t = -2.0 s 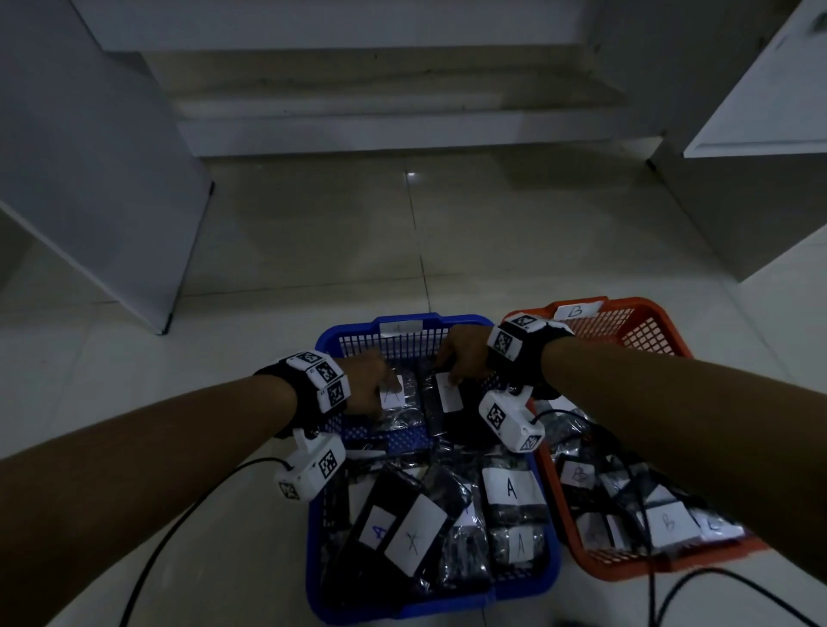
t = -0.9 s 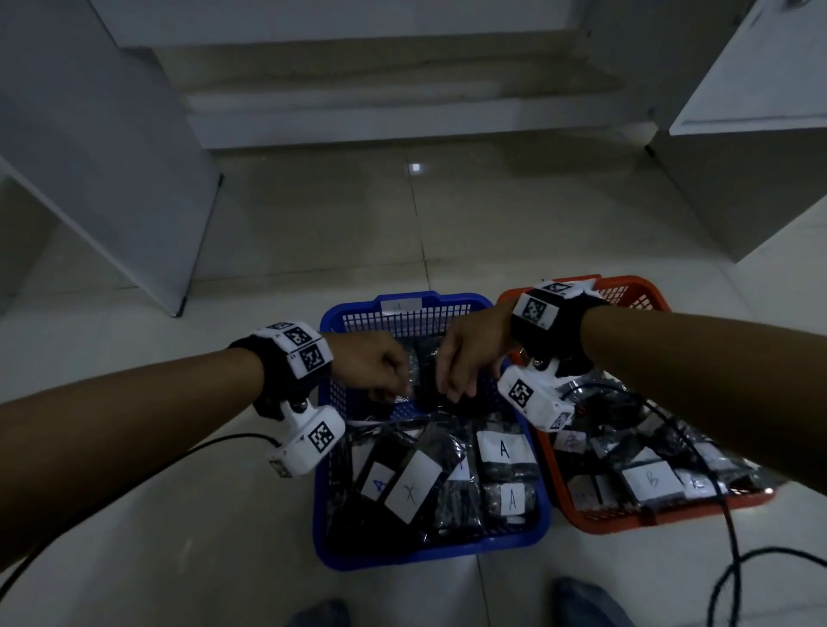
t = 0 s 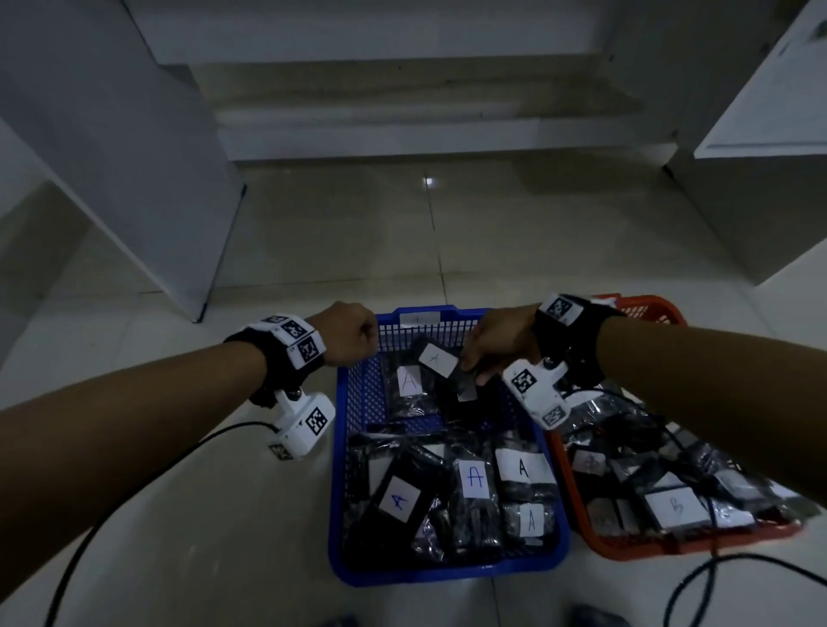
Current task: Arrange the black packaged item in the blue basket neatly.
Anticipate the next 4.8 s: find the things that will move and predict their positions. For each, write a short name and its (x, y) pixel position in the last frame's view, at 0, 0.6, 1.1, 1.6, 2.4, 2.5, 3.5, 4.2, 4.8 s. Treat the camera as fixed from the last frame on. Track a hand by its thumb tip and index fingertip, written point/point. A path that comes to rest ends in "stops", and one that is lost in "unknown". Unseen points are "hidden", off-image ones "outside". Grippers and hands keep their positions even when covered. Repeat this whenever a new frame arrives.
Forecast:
black packet with thin A label: (439, 361) (372, 380) (373, 386) hidden hidden hidden (374, 390) (374, 390) hidden
long black packet with blue A label: (398, 499) (398, 499) (398, 499) (398, 499) (384, 395) (373, 364) (350, 367) (405, 351) (403, 366)
long shiny black packet with A label: (473, 486) (473, 486) (473, 486) (473, 486) (475, 473) (468, 440) (400, 357) hidden hidden
left hand: (370, 341)/(371, 347) (348, 351)/(363, 347) (354, 366)/(361, 358) (382, 411)/(388, 421) (380, 353)/(383, 356) (376, 324)/(379, 328) (356, 328)/(357, 333) (374, 330)/(373, 322) (390, 364)/(391, 356)
right hand: (461, 364)/(466, 370) (384, 398)/(390, 406) (377, 389)/(393, 393) (409, 402)/(413, 412) (482, 438)/(478, 434) (483, 407)/(478, 409) (426, 356)/(431, 364) (425, 360)/(426, 352) (432, 357)/(435, 361)

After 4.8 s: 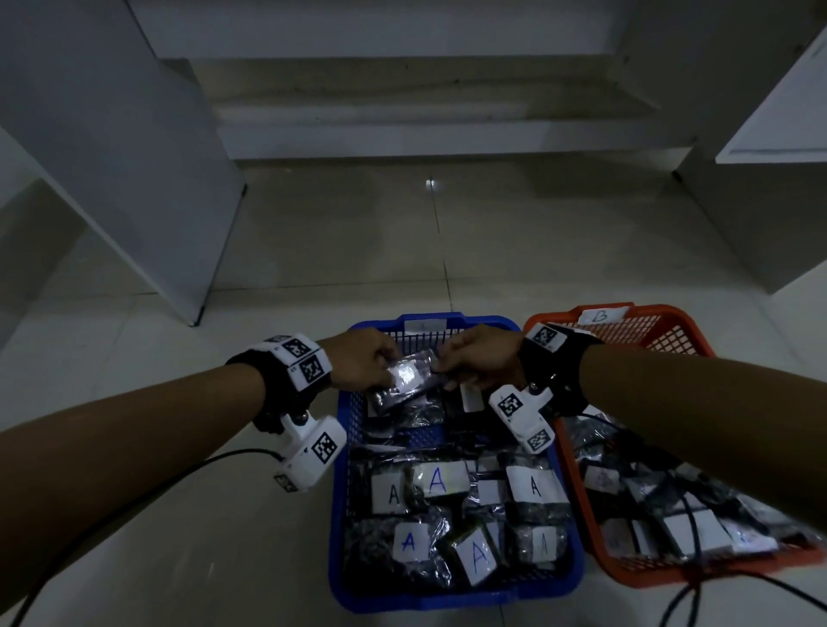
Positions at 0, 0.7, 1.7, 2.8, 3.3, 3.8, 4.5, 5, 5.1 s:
long black packet with blue A label: (408, 376) (401, 398) hidden (406, 401) stops
black packet with wide black A label: (532, 485) (532, 485) (539, 486) (453, 371) stops
small packet with large blue A label: (439, 480) (439, 480) (441, 478) (439, 477) (439, 477) (446, 457) (465, 396) stops
left hand: (395, 374)/(395, 365) (366, 381)/(366, 353) (456, 470)/(450, 446) (397, 409)/(419, 399) (408, 406)/(418, 403) (433, 478)/(430, 454) (406, 424)/(408, 400) (406, 424)/(407, 401) (414, 417)/(415, 404)
right hand: (438, 367)/(441, 371) (432, 398)/(444, 405) (543, 467)/(523, 449) (460, 387)/(453, 362) (461, 389)/(468, 377) (468, 471)/(462, 453) (483, 405)/(476, 380) (480, 407)/(475, 381) (475, 395)/(477, 375)

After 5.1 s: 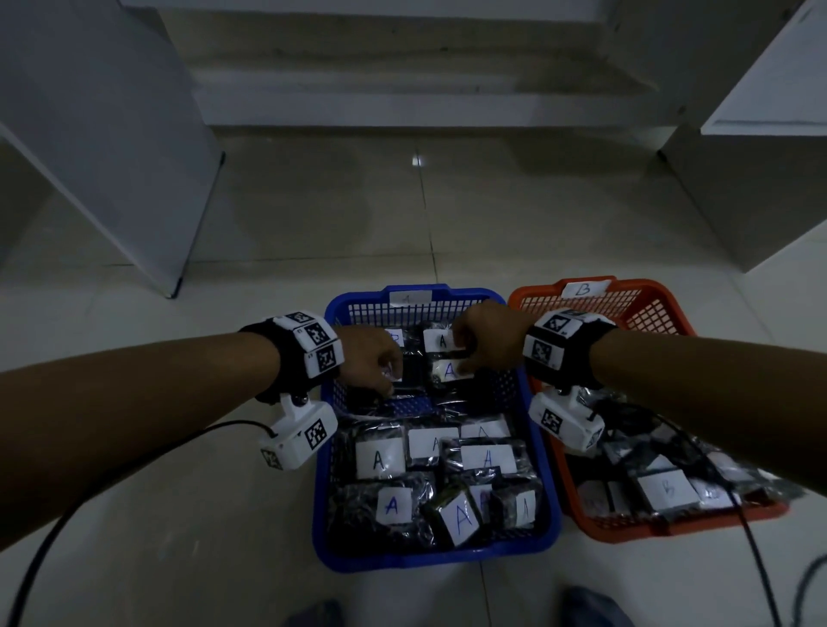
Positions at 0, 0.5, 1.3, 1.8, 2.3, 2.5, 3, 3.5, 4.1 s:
black packet with narrow blue A label: (488, 458) (489, 458) (475, 340) stops
small black packet with A label: (485, 428) (485, 428) (485, 428) (485, 428) (485, 428) (485, 428) (486, 438) (488, 401) (440, 344)
left hand: (398, 387)/(399, 375) (415, 433)/(413, 419) (433, 393)/(435, 375) (432, 395)/(426, 384) (433, 400)/(443, 368) (436, 391)/(440, 372) (432, 452)/(430, 428) (432, 438)/(430, 423) (434, 367)/(441, 339)
right hand: (459, 366)/(461, 347) (488, 454)/(484, 439) (484, 345)/(504, 339) (476, 343)/(471, 327) (463, 361)/(469, 339) (460, 354)/(465, 342) (491, 441)/(479, 417) (495, 388)/(495, 384) (462, 348)/(463, 343)

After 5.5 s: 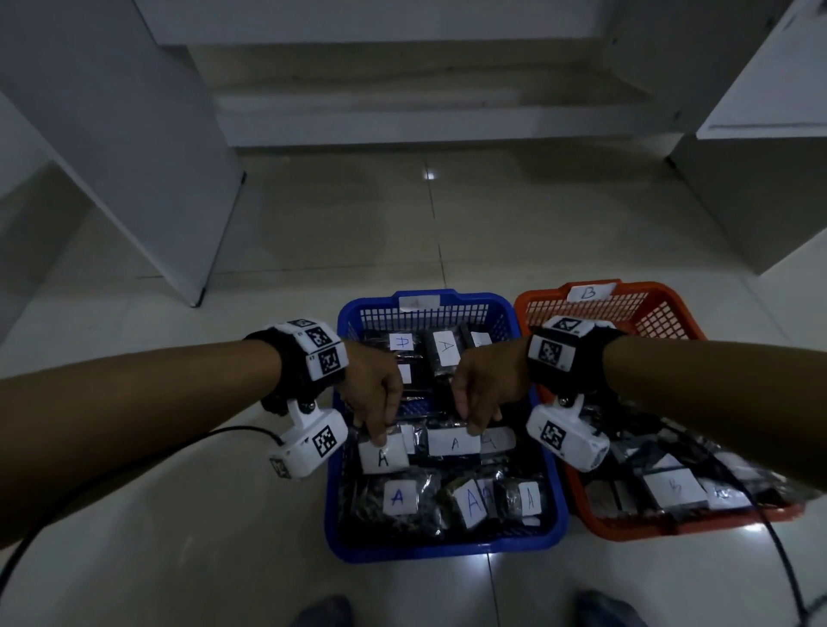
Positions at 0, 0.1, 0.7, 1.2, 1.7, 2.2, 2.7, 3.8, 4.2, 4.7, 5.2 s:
small black packet with A label: (446, 348) (446, 348) (399, 347) (416, 341) stops
small black packet with A label: (454, 441) (444, 411) (444, 348) (447, 344) (448, 343) (440, 340) (443, 346) (450, 341) stops
black packet with bold black A label: (384, 454) (382, 454) (382, 456) (382, 456) (382, 456) (384, 454) (384, 456) (380, 339) stops
long black packet with square A label: hidden hidden (413, 433) (413, 433) (413, 433) (413, 433) (413, 433) (413, 433) (413, 433) (403, 447) (402, 448)
left hand: (386, 442)/(382, 422) (392, 432)/(383, 413) (387, 339)/(386, 331) (406, 337)/(402, 335) (412, 352)/(410, 340) (401, 438)/(393, 416) (387, 443)/(389, 422) (370, 362)/(387, 317) (383, 361)/(384, 334) (402, 439)/(402, 422) (402, 443)/(409, 418)
right hand: (470, 429)/(469, 417) (461, 400)/(457, 391) (460, 355)/(449, 332) (464, 365)/(450, 329) (460, 367)/(458, 337) (445, 364)/(447, 363) (453, 341)/(455, 337) (466, 364)/(450, 329) (466, 364)/(454, 338) (455, 377)/(425, 343) (457, 372)/(438, 348)

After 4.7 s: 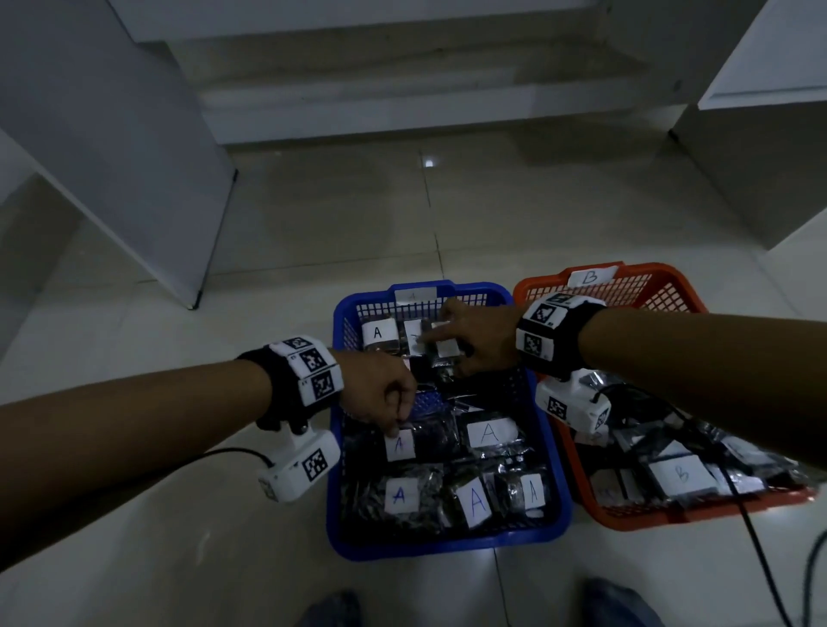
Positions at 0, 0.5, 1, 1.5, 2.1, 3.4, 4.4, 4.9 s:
long black packet with square A label: (401, 445) (400, 445) (401, 445) (404, 407) (378, 357) (394, 404) (402, 415) (402, 415)
black packet with red A label: hidden hidden hidden (400, 438) (400, 438) (491, 365) (474, 335) (396, 365)
left hand: (401, 435)/(401, 418) (402, 439)/(408, 413) (409, 439)/(412, 414) (405, 398)/(406, 386) (378, 350)/(386, 338) (400, 393)/(408, 375) (395, 383)/(399, 381) (394, 383)/(395, 356)
right hand: (454, 370)/(423, 337) (455, 365)/(436, 341) (458, 363)/(438, 339) (456, 361)/(438, 342) (457, 360)/(438, 340) (522, 360)/(524, 349) (502, 331)/(487, 315) (421, 359)/(417, 359)

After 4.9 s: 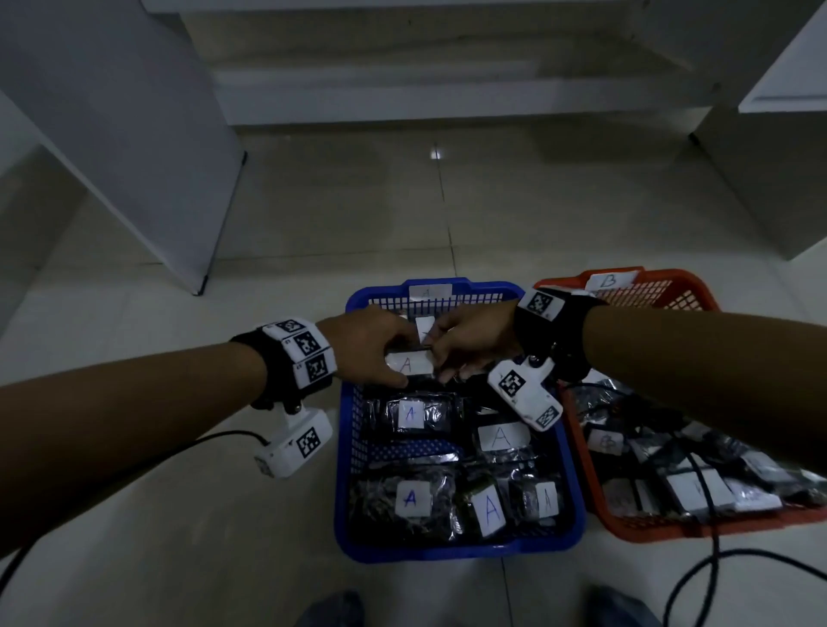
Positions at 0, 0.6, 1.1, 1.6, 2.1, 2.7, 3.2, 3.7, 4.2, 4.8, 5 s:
black packet with faint A label: (504, 437) (504, 437) (504, 437) (449, 329) (431, 322) stops
small black packet with square A label: hidden hidden hidden (493, 434) (493, 434) (493, 434) (489, 434) (473, 375) (431, 353) (431, 367) (431, 372)
left hand: (407, 382)/(409, 354) (395, 384)/(400, 351) (387, 347)/(387, 332) (390, 349)/(385, 347) (387, 344)/(385, 349) (401, 383)/(398, 343) (417, 403)/(414, 399) (472, 380)/(455, 362) (433, 351)/(412, 338) (432, 363)/(418, 350) (430, 370)/(414, 356)
right hand: (435, 358)/(431, 357) (474, 337)/(477, 340) (513, 428)/(493, 411) (464, 322)/(475, 327) (456, 317)/(458, 315) (448, 319)/(454, 318) (505, 433)/(507, 419) (486, 375)/(495, 374) (510, 365)/(502, 359) (496, 389)/(490, 335) (491, 379)/(485, 341)

